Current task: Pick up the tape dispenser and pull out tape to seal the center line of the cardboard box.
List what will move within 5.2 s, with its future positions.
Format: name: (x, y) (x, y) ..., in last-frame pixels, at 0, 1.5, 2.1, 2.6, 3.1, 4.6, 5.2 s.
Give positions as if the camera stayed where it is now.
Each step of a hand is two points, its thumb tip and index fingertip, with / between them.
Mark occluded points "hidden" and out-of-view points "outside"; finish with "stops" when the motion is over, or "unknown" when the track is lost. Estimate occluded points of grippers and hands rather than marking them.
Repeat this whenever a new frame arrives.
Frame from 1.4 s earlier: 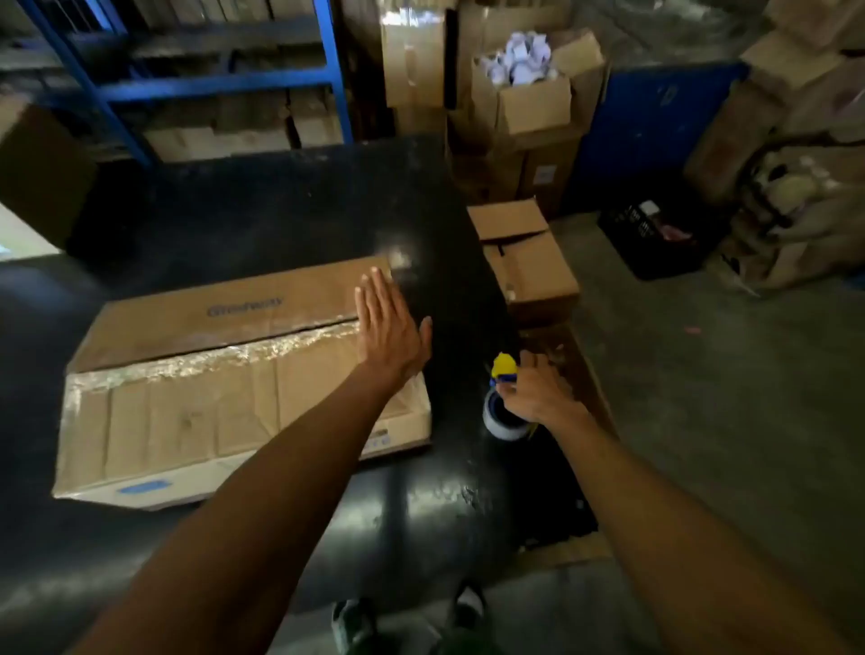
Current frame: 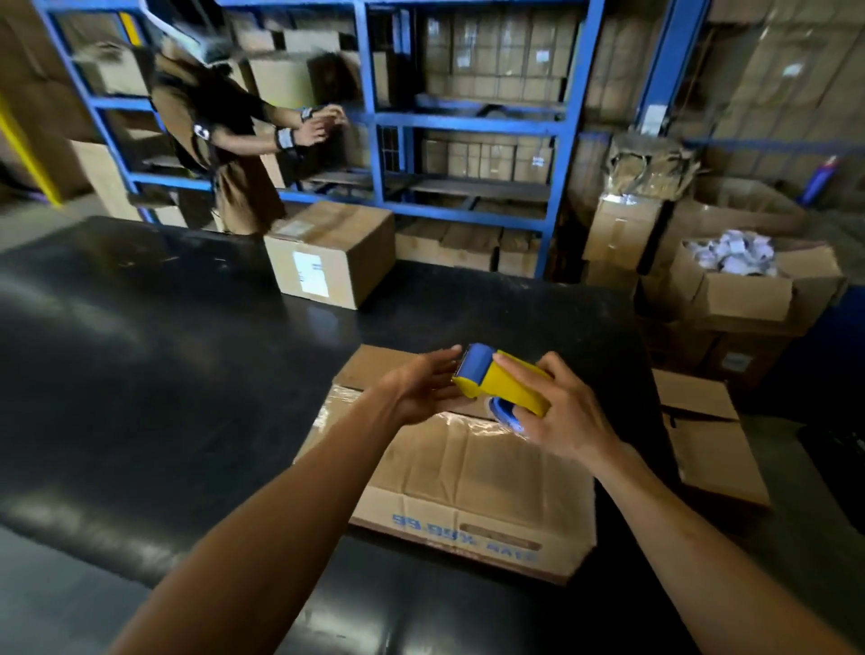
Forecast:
yellow and blue tape dispenser: (503, 386) (396, 395) (393, 395) (437, 407) (456, 416) (592, 446) (595, 447)
left hand: (462, 354)/(471, 368) (325, 394)/(300, 385) (361, 420)/(353, 386) (362, 419)/(354, 385) (427, 438)/(418, 400) (517, 471)/(499, 416) (588, 500)/(536, 429)
right hand: (519, 408)/(505, 349) (392, 404)/(391, 380) (387, 403)/(381, 378) (431, 413)/(427, 389) (449, 426)/(441, 400) (589, 456)/(567, 428) (592, 455)/(573, 426)

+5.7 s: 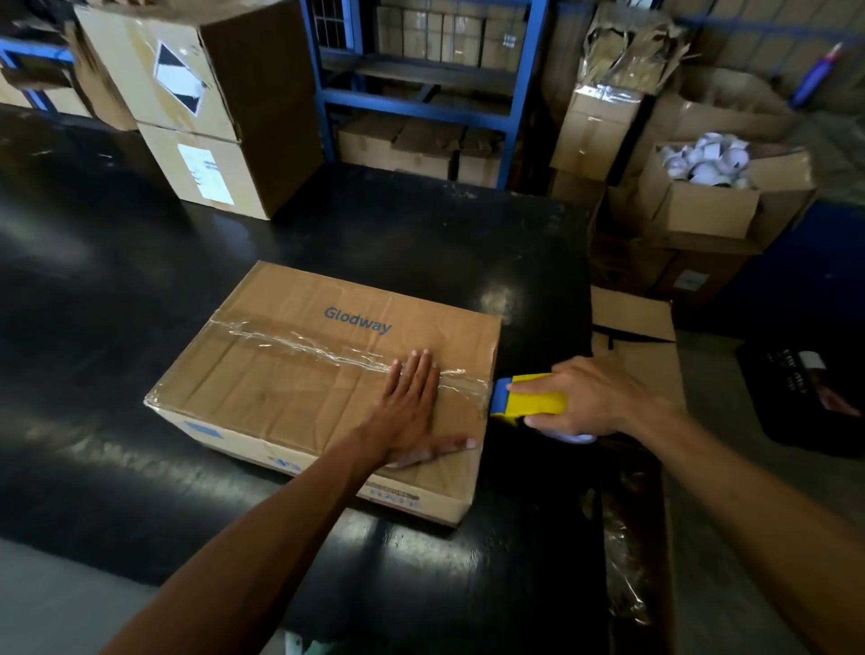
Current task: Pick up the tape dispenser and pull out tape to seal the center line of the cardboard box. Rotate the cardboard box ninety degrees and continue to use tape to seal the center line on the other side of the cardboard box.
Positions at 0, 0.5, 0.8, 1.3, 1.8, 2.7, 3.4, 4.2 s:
yellow and blue tape dispenser: (534, 404) (527, 413) (542, 386) (490, 359) (407, 413) (255, 511) (357, 509) (362, 501)
brown Glodway cardboard box: (335, 384) (335, 384) (335, 384) (409, 375) (380, 382) (387, 379) stops
left hand: (471, 440)/(430, 359) (497, 387)/(437, 349) (497, 400)/(439, 348) (407, 490)/(439, 403) (378, 436)/(397, 412) (239, 461)/(239, 474) (247, 452)/(255, 438) (288, 483)/(317, 452)
right hand: (528, 416)/(511, 379) (519, 433)/(500, 395) (534, 403)/(531, 367) (487, 340)/(502, 316) (398, 405)/(421, 362) (260, 557)/(250, 476) (353, 559)/(350, 490) (358, 553)/(349, 481)

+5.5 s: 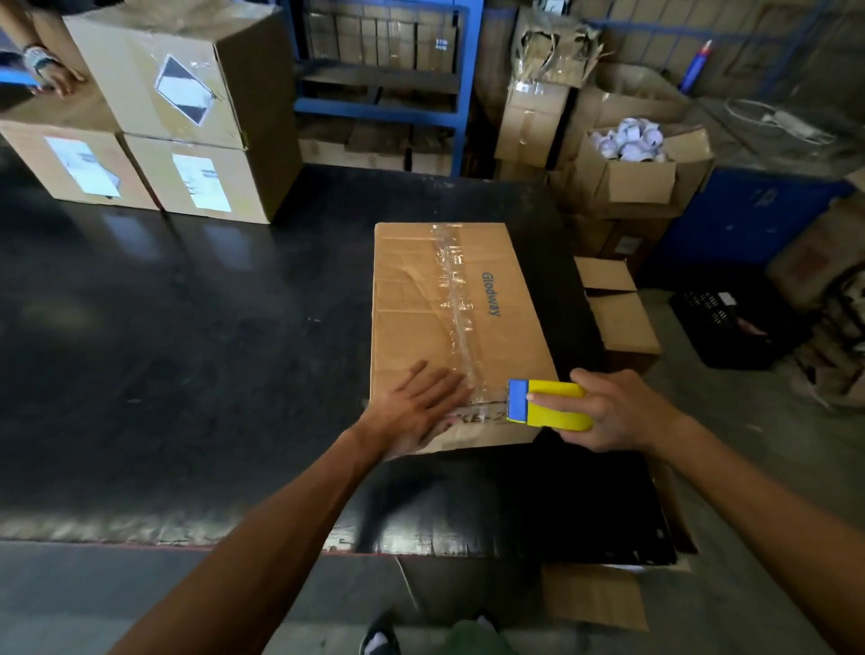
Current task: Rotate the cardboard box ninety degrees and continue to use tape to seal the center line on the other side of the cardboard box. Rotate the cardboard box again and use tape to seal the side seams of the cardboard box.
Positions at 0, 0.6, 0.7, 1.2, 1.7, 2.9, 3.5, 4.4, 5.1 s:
yellow and blue tape dispenser: (549, 405) (560, 406) (595, 401) (605, 396) (642, 397) (628, 369) (581, 326) (612, 326) (611, 315)
brown Glodway cardboard box: (457, 335) (457, 335) (457, 335) (457, 335) (457, 335) (457, 335) (480, 353) (429, 342) (450, 338)
left hand: (453, 417)/(467, 385) (474, 409)/(483, 376) (473, 410)/(482, 377) (526, 405)/(536, 373) (523, 404)/(536, 374) (562, 368)/(507, 340) (508, 419)/(472, 351) (439, 405)/(472, 351) (510, 431)/(507, 357)
right hand: (560, 436)/(534, 391) (578, 440)/(549, 397) (606, 432)/(578, 391) (618, 422)/(589, 385) (655, 429)/(627, 385) (621, 400)/(617, 363) (573, 321)/(578, 293) (610, 310)/(622, 292) (608, 299)/(617, 280)

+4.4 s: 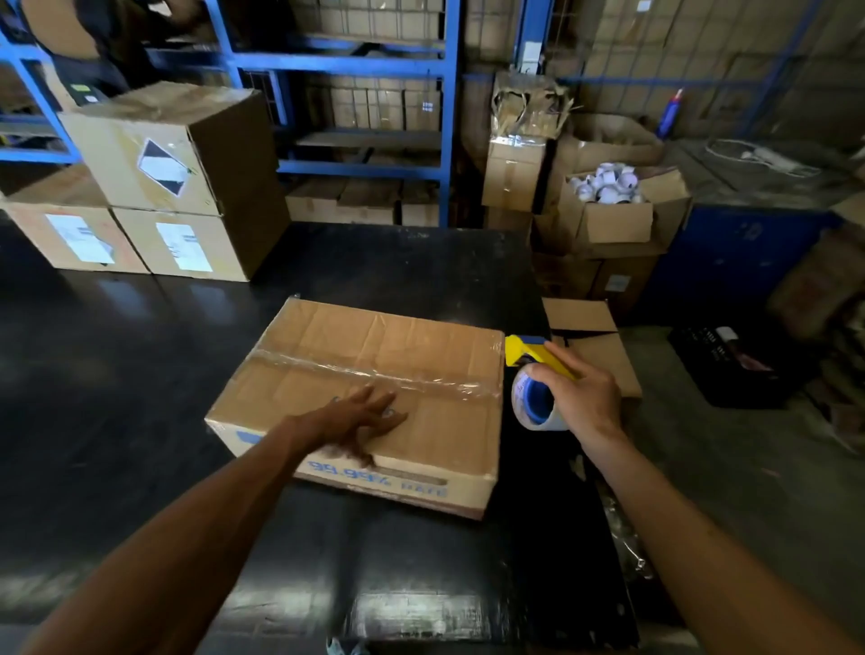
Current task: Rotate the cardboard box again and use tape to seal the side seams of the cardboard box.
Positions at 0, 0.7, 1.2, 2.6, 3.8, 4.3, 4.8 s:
yellow and blue tape dispenser: (538, 380) (531, 369) (478, 385) (423, 443) (385, 471) (385, 469) (466, 464)
brown Glodway cardboard box: (368, 398) (386, 394) (410, 399) (404, 384) stops
left hand: (372, 465)/(408, 407) (442, 493)/(442, 412) (400, 488)/(409, 433) (319, 430)/(330, 430) (296, 469)/(268, 434) (320, 478)/(333, 447) (320, 477)/(333, 442)
right hand: (531, 363)/(548, 343) (524, 353)/(539, 333) (466, 371)/(480, 343) (430, 479)/(410, 425) (388, 513)/(374, 475) (395, 527)/(377, 480) (484, 505)/(457, 464)

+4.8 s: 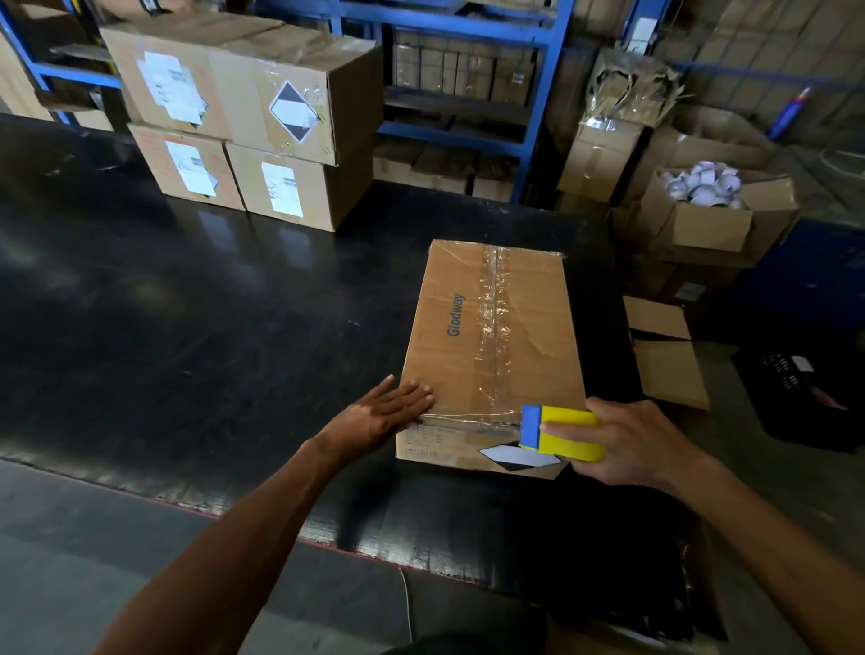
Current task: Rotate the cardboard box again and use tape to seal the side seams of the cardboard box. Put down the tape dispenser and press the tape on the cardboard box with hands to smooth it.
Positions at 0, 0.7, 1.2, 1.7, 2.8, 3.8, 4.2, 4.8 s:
yellow and blue tape dispenser: (561, 434) (563, 427) (584, 430) (649, 435) (630, 440) (627, 462) (614, 446) (614, 446)
brown Glodway cardboard box: (492, 355) (492, 355) (492, 355) (492, 355) (492, 355) (492, 355) (477, 338) (449, 333)
left hand: (412, 421)/(426, 392) (475, 428)/(493, 390) (472, 425)/(494, 391) (533, 433)/(552, 403) (571, 441)/(589, 407) (599, 412)/(543, 357) (566, 415)/(489, 363) (411, 385)/(381, 331)
right hand: (576, 475)/(551, 432) (570, 473)/(550, 431) (594, 465)/(566, 424) (651, 471)/(623, 427) (621, 482)/(606, 445) (623, 419)/(639, 418) (536, 360)/(531, 336) (481, 361)/(507, 328)

